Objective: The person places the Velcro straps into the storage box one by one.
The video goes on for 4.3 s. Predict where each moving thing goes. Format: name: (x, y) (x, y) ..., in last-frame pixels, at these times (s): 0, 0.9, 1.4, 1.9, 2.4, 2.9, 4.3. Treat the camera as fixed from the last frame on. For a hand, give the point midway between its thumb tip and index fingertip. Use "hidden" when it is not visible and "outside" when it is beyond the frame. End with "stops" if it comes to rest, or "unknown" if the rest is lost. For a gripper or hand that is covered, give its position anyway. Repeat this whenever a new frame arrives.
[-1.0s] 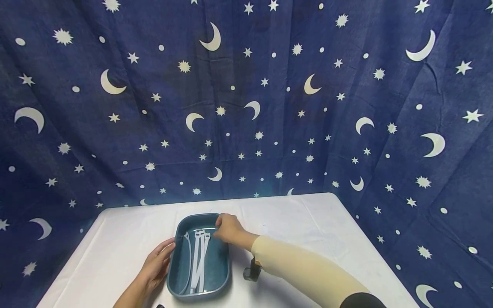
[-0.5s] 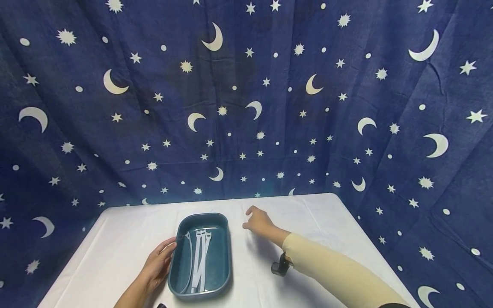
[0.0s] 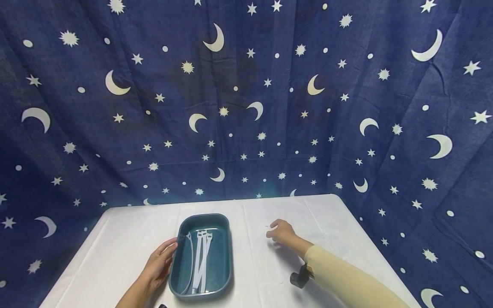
right hand: (271, 234) (276, 244) (275, 245) (275, 245) (274, 246) (274, 244) (267, 242)

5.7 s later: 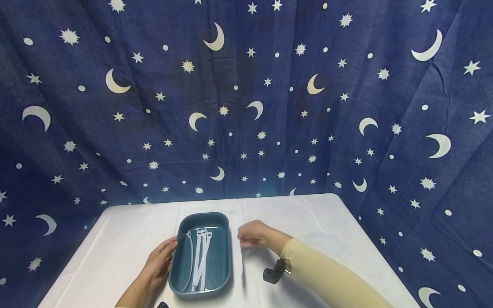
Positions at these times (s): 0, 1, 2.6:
white Velcro strap: (238, 245) (219, 246) (205, 259)
right hand: (239, 238) (220, 240) (209, 255)

